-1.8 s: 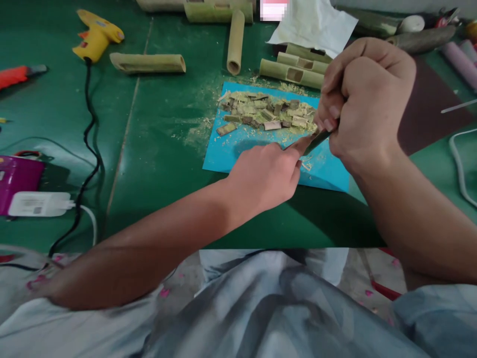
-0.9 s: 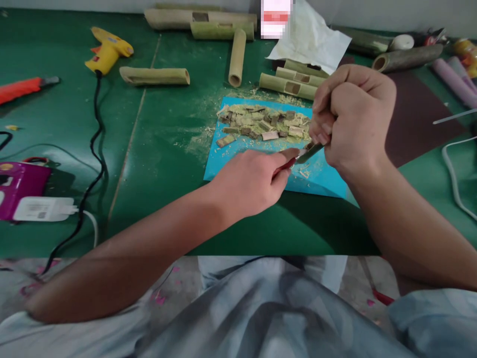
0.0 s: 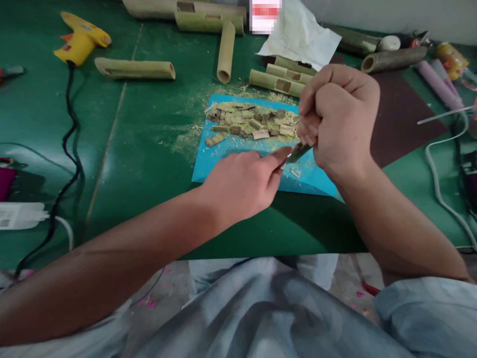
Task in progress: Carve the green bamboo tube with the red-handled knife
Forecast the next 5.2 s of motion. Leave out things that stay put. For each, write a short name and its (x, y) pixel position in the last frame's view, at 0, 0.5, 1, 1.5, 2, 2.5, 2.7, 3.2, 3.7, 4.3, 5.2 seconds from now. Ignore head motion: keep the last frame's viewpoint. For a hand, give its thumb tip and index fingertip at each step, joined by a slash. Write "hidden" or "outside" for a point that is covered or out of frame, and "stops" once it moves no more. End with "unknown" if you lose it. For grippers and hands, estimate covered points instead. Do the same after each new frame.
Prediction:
red-handled carving knife: (280, 166) (274, 169) (271, 169) (264, 150) (270, 147) (277, 150) (279, 143) (253, 144) (280, 139) (268, 119) (277, 142)
green bamboo tube: (300, 150) (301, 150) (301, 144) (310, 138) (316, 126) (323, 119) (322, 121) (322, 128) (325, 131) stops
left hand: (276, 171)/(286, 152) (274, 168)/(287, 149) (262, 173)/(286, 150) (267, 157)/(271, 141) (273, 155)/(270, 141) (293, 161)/(294, 137) (299, 150)/(300, 129) (269, 147)/(265, 139) (301, 151)/(296, 132) (296, 118)/(272, 122) (296, 151)/(292, 140)
right hand: (294, 107)/(306, 114) (306, 93)/(319, 115) (300, 90)/(310, 113) (301, 101)/(312, 110) (308, 102)/(308, 103) (307, 102)/(310, 105) (304, 99)/(307, 103) (308, 109)/(309, 101) (304, 95)/(305, 102) (304, 94)/(305, 102) (305, 93)/(305, 107)

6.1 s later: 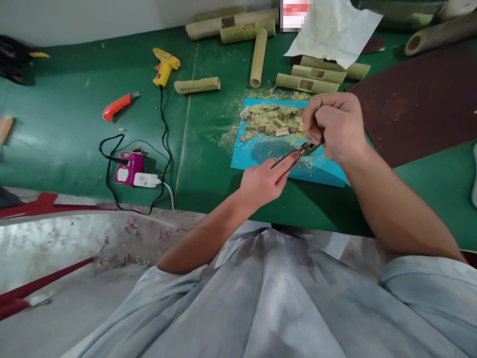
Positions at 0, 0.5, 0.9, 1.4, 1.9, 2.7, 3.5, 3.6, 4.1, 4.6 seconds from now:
red-handled carving knife: (287, 159) (288, 158) (289, 167) (288, 160) (288, 142) (291, 142) (295, 165) (295, 165) stops
green bamboo tube: (314, 145) (315, 143) (317, 142) (324, 136) (323, 140) stops
left hand: (286, 170)/(295, 154) (282, 168)/(293, 156) (290, 171)/(296, 152) (293, 168)/(296, 147) (301, 148)/(294, 134) (305, 145)/(293, 138) (291, 174)/(300, 168) (293, 174)/(300, 165) (296, 174)/(304, 163) (306, 164)/(309, 152)
right hand: (305, 118)/(307, 128) (305, 106)/(311, 122) (308, 106)/(312, 119) (312, 104)/(316, 102) (310, 109)/(309, 113) (306, 104)/(304, 118) (310, 103)/(307, 115) (310, 102)/(306, 114) (310, 106)/(306, 118) (311, 115)/(305, 122)

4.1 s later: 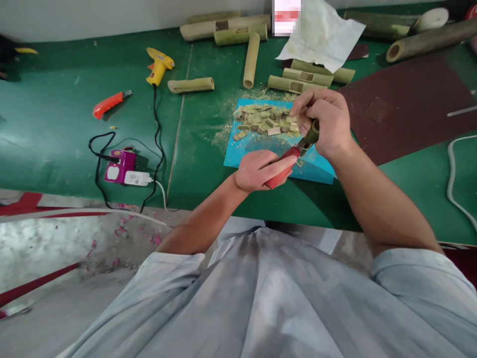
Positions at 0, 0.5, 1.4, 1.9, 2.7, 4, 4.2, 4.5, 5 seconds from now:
red-handled carving knife: (285, 165) (282, 164) (274, 153) (274, 145) (277, 133) (278, 147) (277, 143) (272, 145) (273, 140)
left hand: (286, 171)/(294, 161) (295, 161)/(298, 149) (293, 153)/(295, 145) (296, 148)/(296, 141) (293, 137)/(295, 134) (293, 152)/(298, 143) (294, 144)/(296, 139) (287, 146)/(286, 142) (291, 141)/(287, 141)
right hand: (298, 106)/(294, 117) (299, 114)/(293, 121) (298, 114)/(292, 119) (299, 116)/(293, 121) (296, 107)/(299, 118) (300, 106)/(295, 118) stops

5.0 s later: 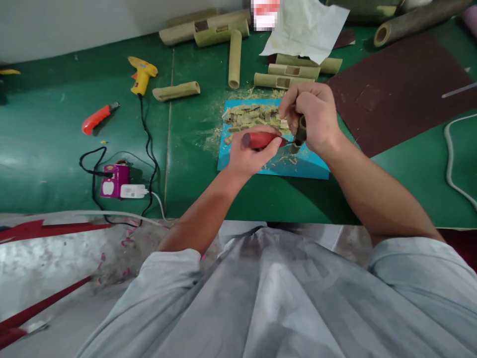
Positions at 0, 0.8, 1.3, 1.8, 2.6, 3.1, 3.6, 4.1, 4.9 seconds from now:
red-handled carving knife: (263, 140) (276, 178) (271, 169) (267, 164) (271, 165) (268, 156) (268, 161) (263, 160) (271, 162)
left hand: (280, 140)/(278, 140) (285, 177)/(290, 161) (282, 174)/(283, 155) (272, 173)/(276, 152) (271, 170)/(280, 151) (268, 166)/(278, 152) (270, 165)/(276, 148) (265, 167)/(272, 148) (270, 168)/(272, 153)
right hand: (286, 106)/(283, 116) (286, 107)/(284, 115) (283, 104)/(286, 112) (280, 96)/(289, 110) (285, 106)/(281, 115) (281, 109)/(281, 119) (281, 108)/(282, 118) (282, 107)/(284, 118) (285, 103)/(284, 112)

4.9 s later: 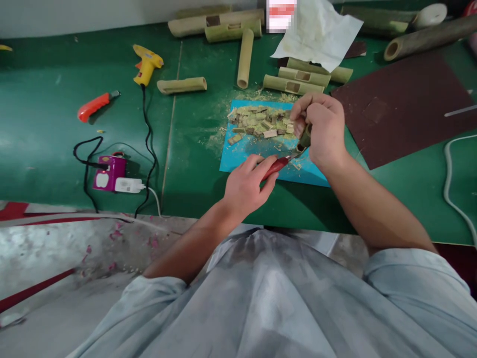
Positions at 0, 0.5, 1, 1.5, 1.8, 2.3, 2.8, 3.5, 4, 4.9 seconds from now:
red-handled carving knife: (277, 166) (278, 158) (276, 154) (279, 155) (279, 158) (280, 154) (275, 158) (281, 154) (283, 159) (281, 164)
left hand: (275, 173)/(278, 157) (272, 151)/(278, 154) (280, 160)/(288, 155) (284, 161)/(292, 152) (284, 163)/(290, 151) (284, 163)/(290, 159) (282, 167)/(289, 151) (284, 161)/(291, 159) (289, 163)/(294, 152) (287, 175)/(289, 157)
right hand: (297, 109)/(296, 119) (298, 115)/(293, 120) (293, 113)/(292, 123) (296, 115)/(296, 122) (298, 119)/(296, 123) (293, 100)/(295, 122) (299, 115)/(296, 123) (298, 109)/(299, 123) (298, 105)/(298, 122) (296, 105)/(298, 125)

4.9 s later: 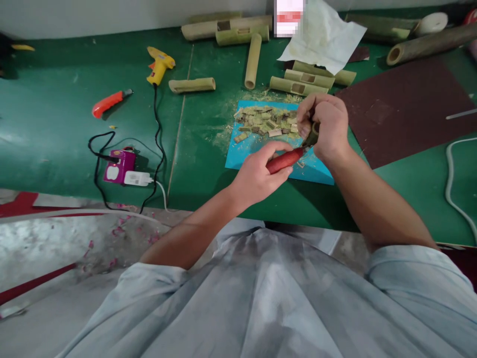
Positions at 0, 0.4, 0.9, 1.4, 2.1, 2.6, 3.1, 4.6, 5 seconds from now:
red-handled carving knife: (285, 160) (281, 157) (284, 162) (287, 143) (291, 172) (284, 171) (287, 160) (288, 166) (289, 161)
green bamboo tube: (312, 135) (311, 136) (313, 136) (314, 133) (311, 136) (308, 138) (304, 143) stops
left hand: (290, 171)/(293, 154) (296, 151)/(299, 149) (297, 159)/(301, 155) (303, 146)/(302, 146) (282, 184)/(297, 165) (283, 177)/(295, 157) (289, 172)/(295, 153) (288, 174)/(294, 152) (289, 168)/(296, 147)
right hand: (301, 103)/(303, 122) (302, 102)/(302, 121) (302, 109)/(303, 119) (301, 108)/(301, 122) (308, 103)/(305, 116) (312, 105)/(310, 117) (309, 110)/(305, 115) (308, 115)/(303, 117) (306, 111)/(304, 118)

